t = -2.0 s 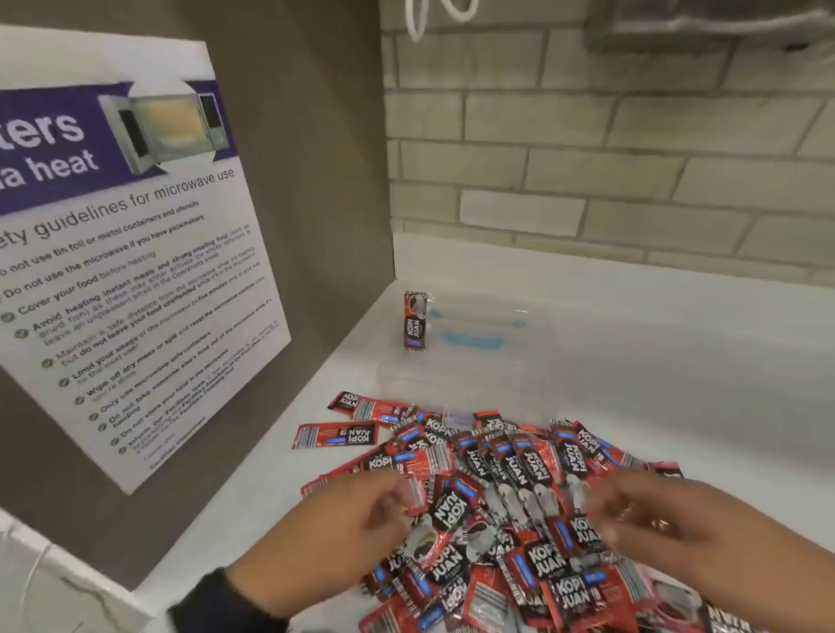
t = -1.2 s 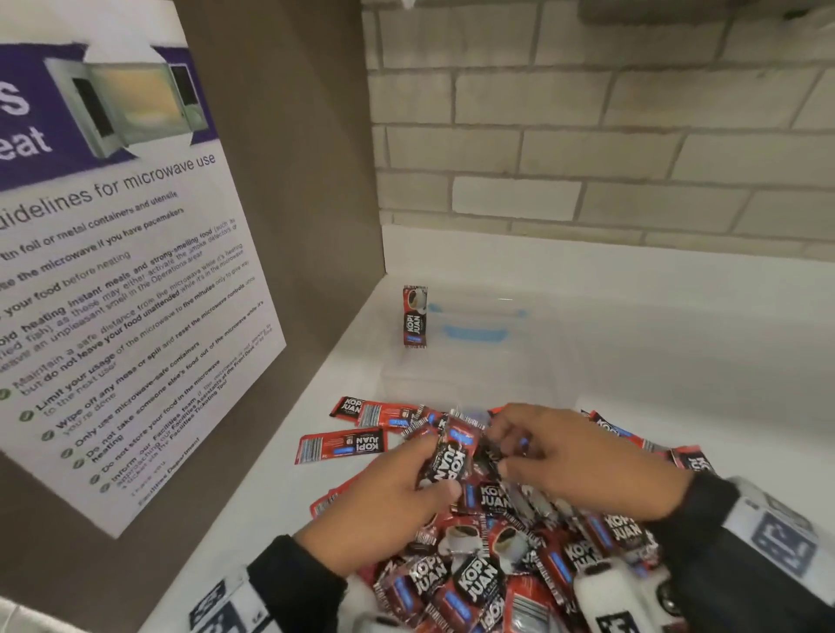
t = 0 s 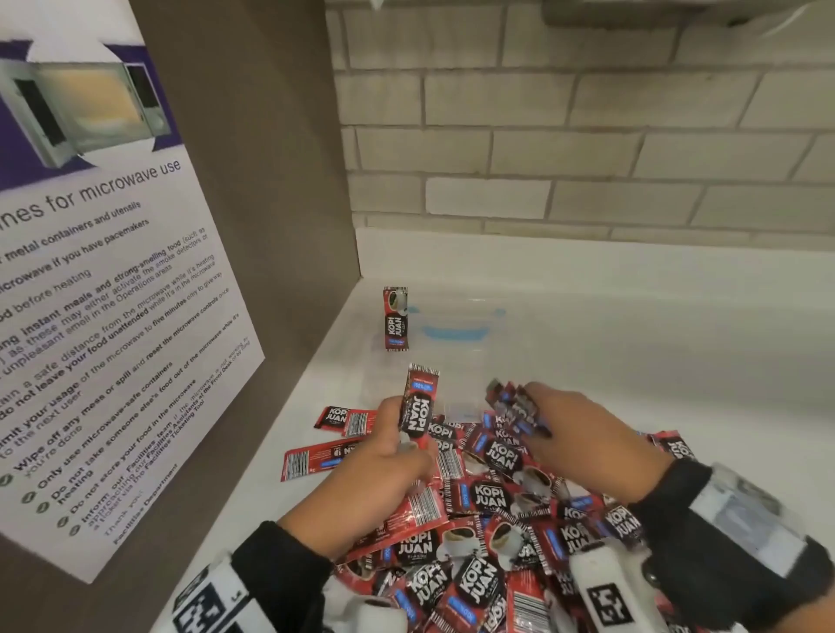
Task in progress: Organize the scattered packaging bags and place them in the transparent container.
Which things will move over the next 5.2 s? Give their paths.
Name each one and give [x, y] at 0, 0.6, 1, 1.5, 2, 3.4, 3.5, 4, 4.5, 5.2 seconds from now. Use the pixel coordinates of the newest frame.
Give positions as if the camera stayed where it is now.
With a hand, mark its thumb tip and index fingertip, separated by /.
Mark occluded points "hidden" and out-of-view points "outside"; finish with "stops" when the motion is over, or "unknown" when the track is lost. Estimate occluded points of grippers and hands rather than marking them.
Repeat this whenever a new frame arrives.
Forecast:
bunch of red and black coffee sachets: [417, 407] [484, 369] [528, 323] [526, 266] [522, 306] [532, 311] [537, 308] [548, 323] stops
left hand: [447, 453]/[446, 400] [494, 426]/[499, 368] [539, 387]/[518, 295] [522, 300]/[505, 291] [498, 334]/[498, 339] [501, 356]/[499, 353] [495, 346]/[498, 332] [460, 557]/[472, 496] [431, 535]/[467, 498] [460, 409]/[492, 374]
right hand: [522, 427]/[520, 415] [471, 361]/[464, 351] [494, 310]/[483, 299] [508, 277]/[507, 246] [515, 319]/[503, 292] [530, 323]/[513, 270] [530, 309]/[518, 261] [526, 594]/[473, 465] [525, 501]/[502, 474] [515, 401]/[498, 393]

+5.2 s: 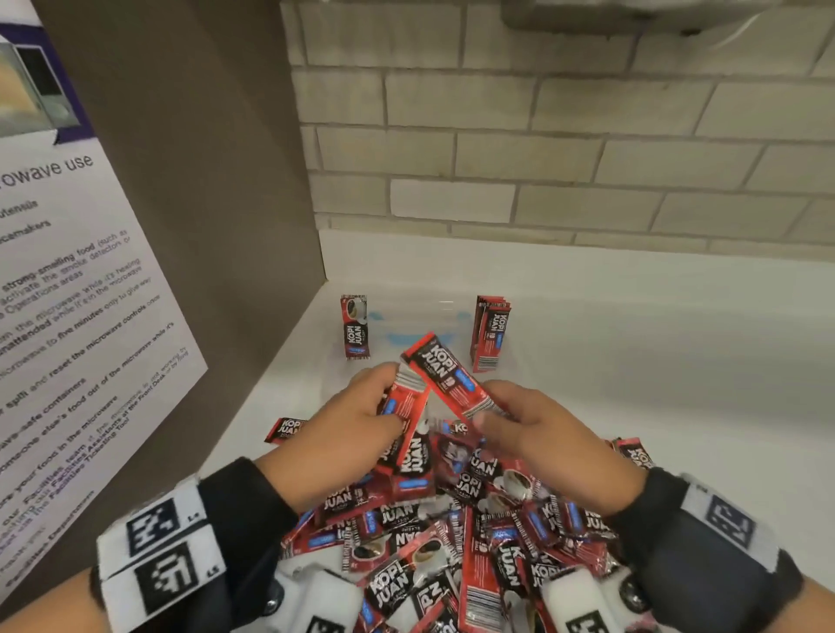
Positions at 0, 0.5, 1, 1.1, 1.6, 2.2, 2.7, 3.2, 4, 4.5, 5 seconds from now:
bunch of red and black coffee sachets: [431, 392] [452, 368] [430, 356] [433, 348] [424, 345] [447, 313] [494, 333] [493, 342] stops
left hand: [408, 423]/[443, 385] [437, 396]/[453, 316] [470, 389]/[411, 284] [483, 372]/[420, 270] [450, 344]/[426, 302] [450, 342]/[436, 264] [472, 359]/[455, 317] [490, 377]/[501, 368] [444, 492]/[471, 437] [378, 489]/[448, 460] [377, 431]/[412, 410]
right hand: [467, 412]/[452, 404] [420, 414]/[413, 360] [418, 413]/[410, 370] [417, 425]/[406, 378] [425, 399]/[428, 360] [451, 307]/[439, 282] [517, 311]/[503, 303] [502, 325]/[515, 297] [477, 512]/[475, 438] [482, 473]/[483, 437] [499, 398]/[502, 396]

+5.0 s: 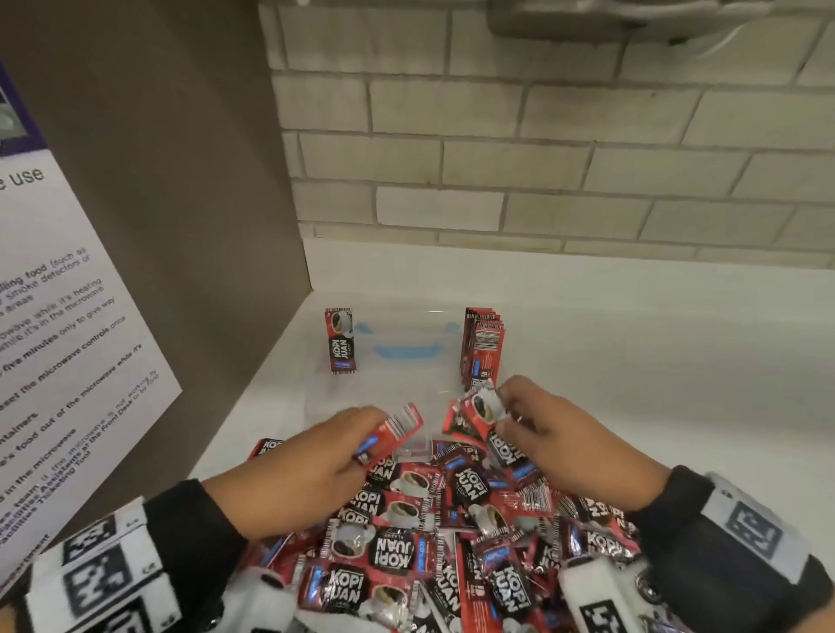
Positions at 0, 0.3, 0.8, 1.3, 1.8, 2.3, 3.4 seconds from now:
bunch of red and black coffee sachets: [485, 423] [450, 388] [413, 372] [431, 376] [451, 341] [449, 341] [477, 368]
left hand: [363, 456]/[399, 433] [387, 418]/[414, 327] [417, 362]/[426, 312] [429, 355]/[418, 290] [443, 415]/[456, 339] [462, 388]/[466, 346] [467, 388]/[465, 383]
right hand: [490, 418]/[493, 416] [457, 393]/[445, 348] [401, 386]/[388, 340] [429, 404]/[415, 352] [429, 387]/[419, 347] [467, 336]/[431, 277] [495, 364]/[462, 335]

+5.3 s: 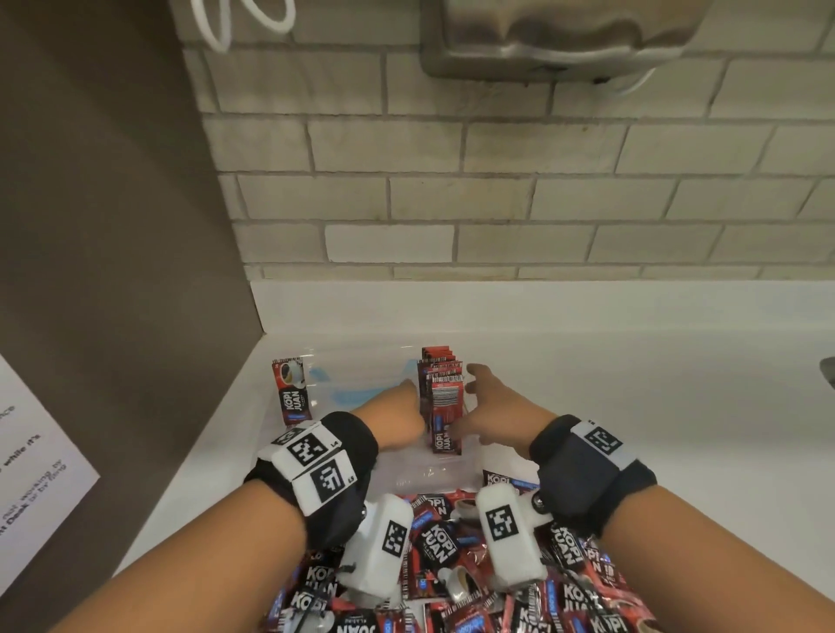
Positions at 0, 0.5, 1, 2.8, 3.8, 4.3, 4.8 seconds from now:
bunch of red and black coffee sachets: hidden hidden hidden [381, 418] [405, 408] [416, 391] [443, 401]
left hand: [411, 412]/[416, 394] [341, 569]/[374, 504] outside [362, 476]/[365, 396] unknown
right hand: [448, 437]/[469, 368] [493, 537]/[485, 473] outside/[428, 527] [379, 457]/[347, 419] [402, 432]/[379, 387] [422, 421]/[405, 392] [456, 394]/[438, 366]

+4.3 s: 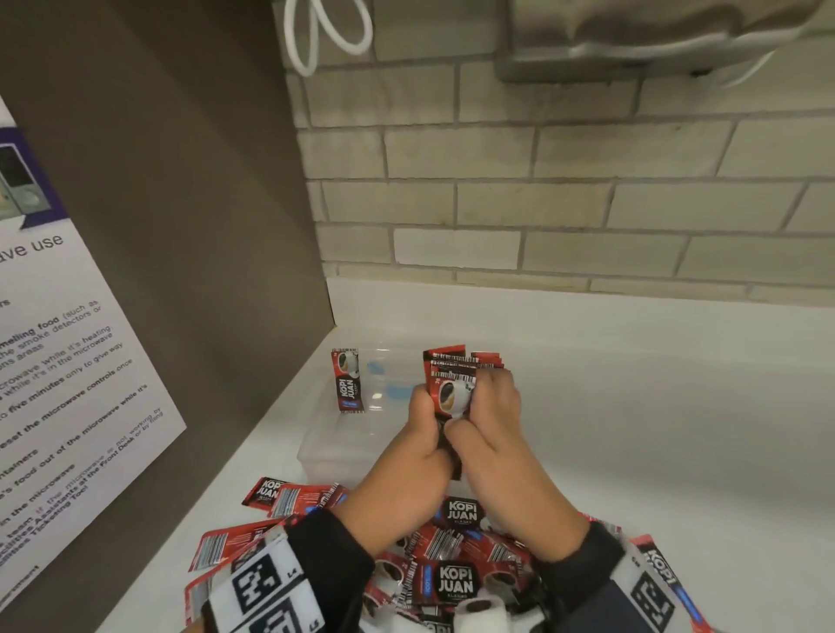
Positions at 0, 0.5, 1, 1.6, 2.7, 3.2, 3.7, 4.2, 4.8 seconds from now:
bunch of red and black coffee sachets: [450, 392] [482, 407] [479, 426] [490, 429] [488, 422] [488, 423] [489, 427] stops
left hand: [447, 444]/[451, 396] [472, 424]/[468, 389] [477, 446]/[459, 384] [481, 464]/[472, 422] [485, 448]/[474, 383] [478, 456]/[499, 419] [438, 433]/[453, 372] [323, 583]/[384, 540] [340, 611]/[384, 538]
right hand: [449, 421]/[434, 390] [496, 402]/[479, 371] [498, 419]/[484, 419] [489, 432]/[516, 379] [486, 428]/[506, 367] [478, 439]/[490, 394] [487, 419]/[519, 364] [386, 563]/[386, 489] [451, 617]/[422, 517]

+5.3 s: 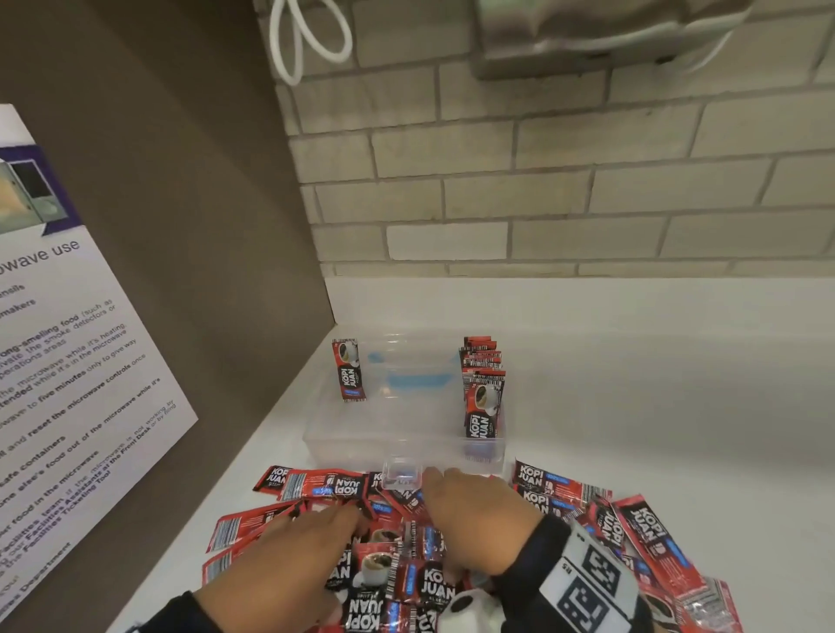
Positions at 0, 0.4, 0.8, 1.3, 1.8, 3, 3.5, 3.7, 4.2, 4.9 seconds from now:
bunch of red and black coffee sachets: hidden hidden [339, 489] [324, 439] [396, 401] [466, 363] [491, 350] [478, 377] [477, 395] [478, 409]
left hand: [345, 571]/[385, 505] [340, 555]/[341, 554] [336, 508]/[351, 487] [330, 420]/[342, 453] [376, 372]/[443, 397] [450, 394]/[446, 386] [490, 365]/[484, 353] [460, 384]/[462, 365] [462, 417]/[484, 391] [471, 439]/[480, 392]
right hand: [461, 562]/[436, 484] [458, 530]/[443, 506] [454, 520]/[432, 484] [433, 471]/[440, 460] [378, 416]/[383, 405] [468, 353]/[452, 334] [489, 360]/[481, 344] [486, 384]/[473, 363] [487, 405]/[482, 366] [477, 419]/[496, 374]

